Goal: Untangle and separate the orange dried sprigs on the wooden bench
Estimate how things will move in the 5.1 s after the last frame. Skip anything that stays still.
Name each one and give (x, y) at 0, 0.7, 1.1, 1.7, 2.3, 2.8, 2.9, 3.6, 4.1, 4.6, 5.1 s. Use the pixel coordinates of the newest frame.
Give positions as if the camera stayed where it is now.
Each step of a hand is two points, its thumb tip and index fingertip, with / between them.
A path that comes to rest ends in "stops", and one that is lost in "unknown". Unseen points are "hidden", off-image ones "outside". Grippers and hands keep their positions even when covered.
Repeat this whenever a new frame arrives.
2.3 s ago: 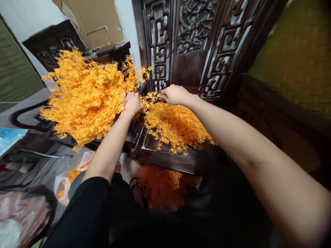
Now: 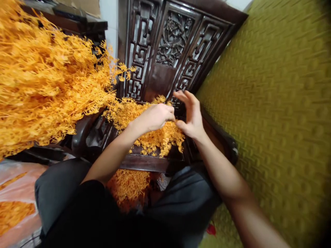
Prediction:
orange branching sprig: (174, 124) (219, 171) (181, 178) (152, 143) (157, 150) (153, 145) (153, 143) (147, 145) (152, 141) (146, 138) (149, 138)
left hand: (169, 117)/(173, 123) (215, 141)/(208, 137) (159, 153)/(168, 148) (142, 137)/(158, 123) (149, 146)/(154, 138) (143, 146)/(143, 148) (143, 145)/(146, 146) (142, 145)/(137, 146) (143, 142)/(140, 146) (142, 143)/(137, 150) (147, 145)/(141, 151)
right hand: (174, 121)/(181, 90) (201, 169)/(202, 166) (183, 194)/(179, 165) (151, 144)/(149, 141) (157, 148)/(154, 151) (154, 149)/(149, 135) (153, 148)/(148, 134) (148, 148)/(146, 132) (151, 129)/(155, 139) (164, 119)/(158, 121) (155, 134)/(148, 128)

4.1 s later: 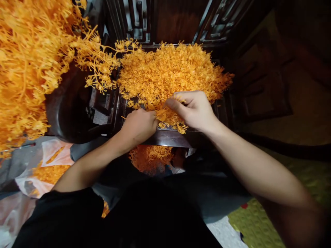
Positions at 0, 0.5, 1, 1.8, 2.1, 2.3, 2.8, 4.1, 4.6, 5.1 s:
orange branching sprig: (168, 116) (159, 112) (161, 114) (168, 113) (171, 119) (167, 109) (168, 110) (158, 104) (164, 117) (161, 104)
left hand: (154, 117)/(151, 122) (153, 120)/(146, 130) (160, 122)/(152, 131) (169, 117)/(151, 131) (167, 116)/(150, 131) (164, 109)/(148, 127) (167, 112)/(150, 129) (155, 107)/(137, 125) (163, 118)/(141, 131) (160, 107)/(141, 125)
right hand: (162, 101)/(172, 114) (191, 71)/(180, 78) (169, 110)/(158, 96) (176, 73)/(173, 90) (223, 44)/(220, 58) (200, 72)/(200, 69) (168, 89)/(186, 100) (216, 55)/(210, 66) (201, 67)/(209, 74) (189, 75)/(192, 91)

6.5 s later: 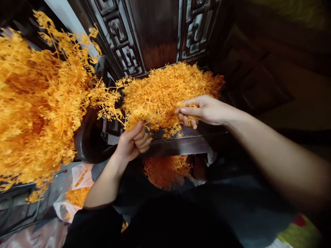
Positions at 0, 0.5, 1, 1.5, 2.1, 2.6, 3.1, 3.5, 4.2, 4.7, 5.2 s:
orange branching sprig: (147, 118) (147, 118) (161, 128) (168, 139) (168, 130) (172, 137) (172, 138) (165, 137) (166, 138) stops
left hand: (144, 122)/(134, 139) (150, 121)/(140, 139) (165, 134)/(153, 144) (174, 139)/(158, 151) (165, 128)/(150, 142) (173, 147)/(153, 155) (175, 152)/(153, 158) (173, 142)/(156, 152) (177, 148)/(162, 154) (172, 144)/(155, 153) (171, 149)/(152, 157)
right hand: (181, 110)/(181, 116) (182, 81)/(194, 95) (168, 93)/(161, 88) (156, 133)/(161, 136) (153, 121)/(156, 122) (172, 100)/(175, 101) (163, 123)/(169, 122) (177, 106)/(168, 105) (162, 140)/(167, 132) (197, 79)/(197, 83) (161, 109)/(164, 122)

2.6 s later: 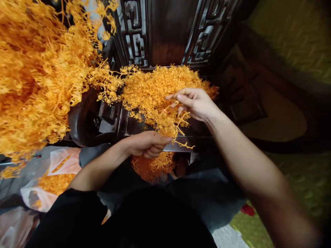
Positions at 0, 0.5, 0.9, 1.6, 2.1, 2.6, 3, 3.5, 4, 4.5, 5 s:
orange branching sprig: (172, 129) (171, 130) (164, 129) (165, 130) (164, 131) (166, 131) (165, 137) (167, 133) (162, 126) (161, 124) (163, 128)
left hand: (173, 137)/(151, 144) (174, 142)/(150, 146) (171, 135)/(152, 142) (173, 140)/(158, 145) (170, 136)/(151, 142) (170, 139)/(149, 146) (163, 134)/(145, 141) (165, 132)/(146, 142) (163, 129)/(143, 139) (165, 129)/(146, 139) (164, 133)/(144, 142)
right hand: (178, 94)/(179, 97) (164, 116)/(168, 116) (182, 100)/(173, 99) (162, 131)/(166, 125) (201, 81)/(200, 85) (166, 101)/(165, 116) (159, 132)/(152, 132) (182, 97)/(178, 100) (211, 71)/(219, 82) (164, 124)/(159, 115) (161, 133)/(159, 125)

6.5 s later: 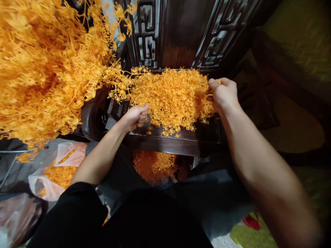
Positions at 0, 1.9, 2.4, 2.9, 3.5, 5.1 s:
orange branching sprig: (152, 109) (178, 133) hidden hidden hidden hidden
left hand: (153, 103)/(144, 113) (164, 142)/(164, 137) unknown
right hand: (199, 78)/(202, 88) (174, 123)/(170, 116) (193, 128)/(193, 106) (180, 126)/(178, 112) (193, 113)/(201, 99) (175, 76)/(179, 52)

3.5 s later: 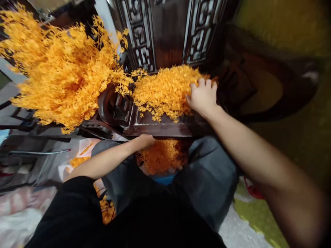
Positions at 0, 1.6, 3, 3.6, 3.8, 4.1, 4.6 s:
left hand: (149, 146)/(151, 145) (147, 125)/(149, 121) (133, 112)/(135, 118) (124, 126)/(132, 127) (123, 126)/(129, 127) (123, 125)/(130, 125) (125, 125)/(131, 124)
right hand: (183, 95)/(188, 83) (165, 70)/(167, 53) (140, 114)/(141, 111) (141, 160)/(145, 158) (136, 155)/(135, 153) unknown

